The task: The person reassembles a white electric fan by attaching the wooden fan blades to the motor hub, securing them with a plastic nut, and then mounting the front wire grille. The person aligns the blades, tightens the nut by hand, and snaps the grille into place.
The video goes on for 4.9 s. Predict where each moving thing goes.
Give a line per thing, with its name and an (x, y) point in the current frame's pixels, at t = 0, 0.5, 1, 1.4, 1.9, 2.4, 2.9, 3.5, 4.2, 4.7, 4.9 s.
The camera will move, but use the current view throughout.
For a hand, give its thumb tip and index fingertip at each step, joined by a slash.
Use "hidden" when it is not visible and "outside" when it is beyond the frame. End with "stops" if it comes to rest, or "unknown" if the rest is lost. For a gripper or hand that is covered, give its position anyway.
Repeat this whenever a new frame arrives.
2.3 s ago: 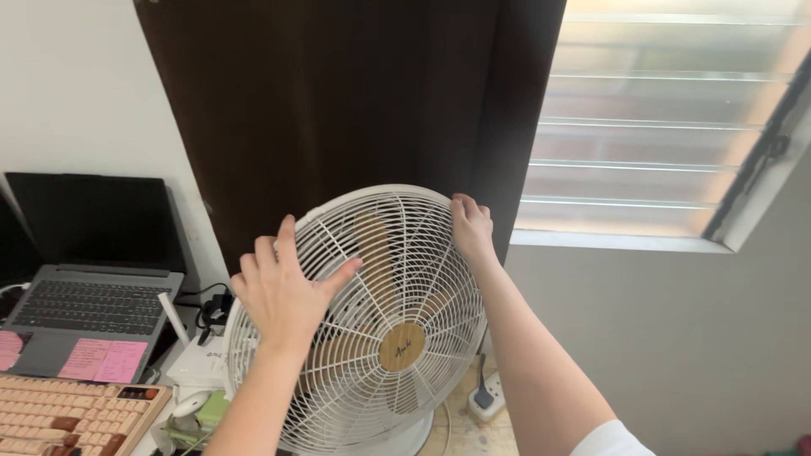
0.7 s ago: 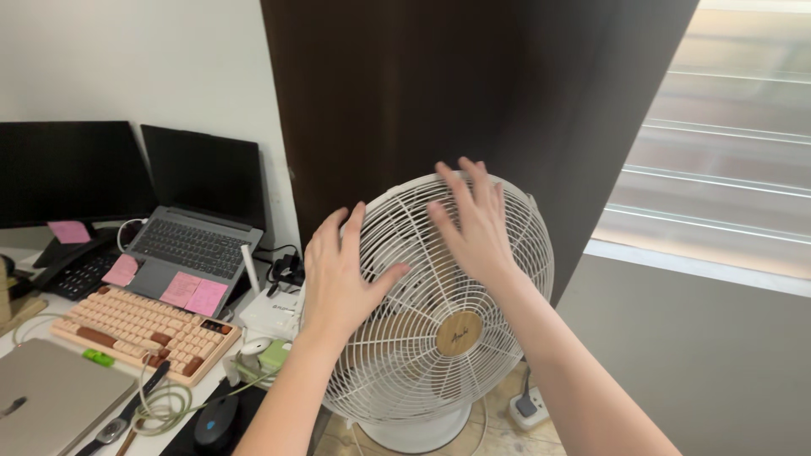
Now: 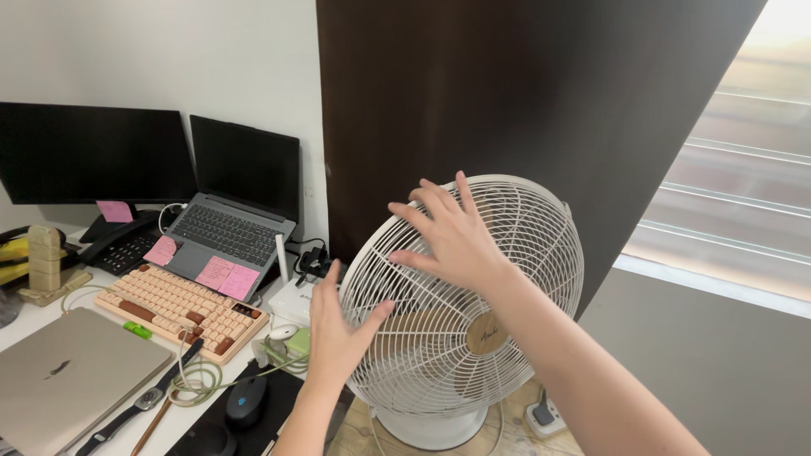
white electric fan with wire grille: (464, 307) (463, 300) (461, 301) (461, 300) (461, 294) (454, 295) (455, 292) (448, 287) (451, 282) stops
left hand: (391, 304)/(334, 263) (340, 305)/(343, 293) (327, 299)/(357, 304) (328, 301)/(356, 301) (325, 266)/(360, 292) (323, 269)/(364, 288) (319, 278)/(357, 301) (329, 257)/(374, 278) (331, 260)/(375, 283) (317, 315)/(356, 330) (340, 338)/(370, 370)
right hand: (389, 265)/(396, 205) (409, 300)/(384, 204) (408, 298)/(390, 212) (405, 296)/(393, 209) (402, 295)/(391, 209) (395, 298)/(392, 208) (397, 298)/(392, 207) (394, 299)/(388, 208) (393, 297)/(393, 205) (387, 292)/(382, 201) (388, 285)/(375, 209)

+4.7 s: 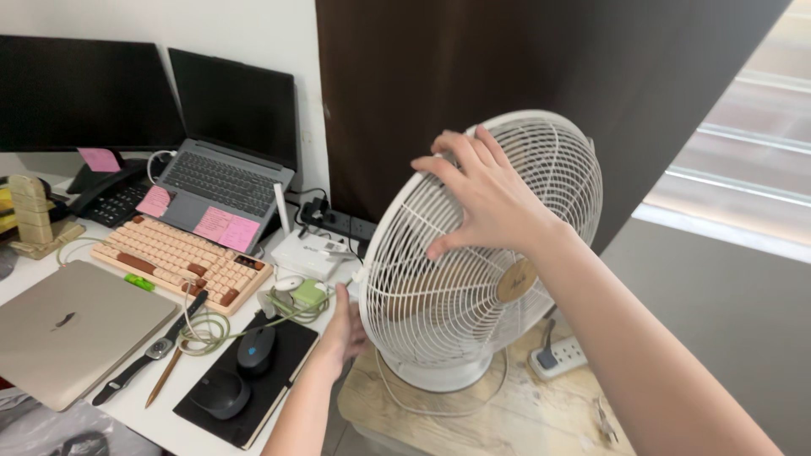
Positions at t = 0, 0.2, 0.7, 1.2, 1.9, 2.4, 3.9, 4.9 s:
white electric fan with wire grille: (487, 248) (486, 246) (487, 221) (481, 226) (480, 230) (479, 227) (478, 234) (438, 245)
left hand: (337, 287)/(376, 301) (359, 310)/(389, 340) (385, 329)/(397, 342) (389, 330)/(396, 339) (383, 334)/(392, 348) (393, 331)/(406, 346) (391, 334)/(398, 346) (529, 338)/(528, 333)
right hand: (428, 265)/(421, 161) (427, 257)/(414, 170) (425, 287)/(438, 257) (443, 331)/(441, 333) (482, 330)/(443, 326) (479, 321)/(437, 321) (482, 329)/(459, 302) (566, 285)/(552, 286)

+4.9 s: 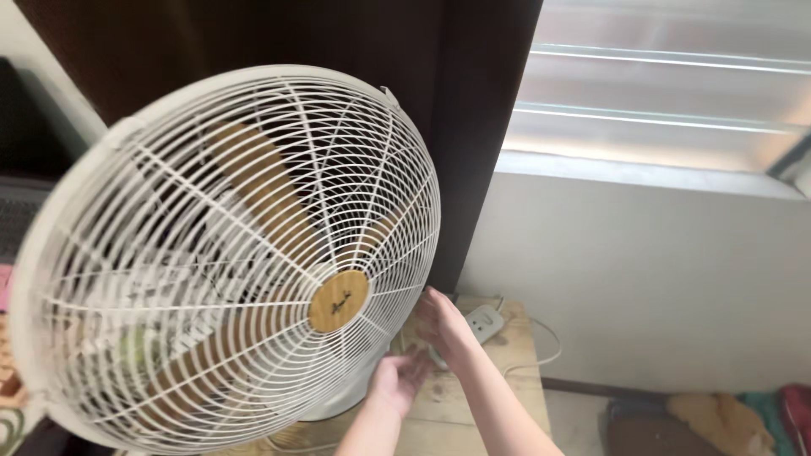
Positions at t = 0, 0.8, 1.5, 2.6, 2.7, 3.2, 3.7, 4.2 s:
white electric fan with wire grille: (272, 269) (277, 285) (273, 274) (302, 278) (301, 283) (304, 280) (305, 282) (312, 291)
left hand: (410, 357)/(415, 346) (411, 346)/(406, 334) (419, 340)/(412, 330) (428, 207)/(423, 133) (429, 209)/(419, 115) (434, 201)/(405, 99) (426, 211)/(397, 114) (423, 211)/(391, 118)
right hand: (434, 293)/(427, 291) (462, 229)/(450, 228) (461, 232)/(453, 227) (449, 250)/(463, 236) (446, 253)/(465, 236) (449, 254)/(469, 236) (443, 268)/(461, 242) (471, 306)/(479, 262)

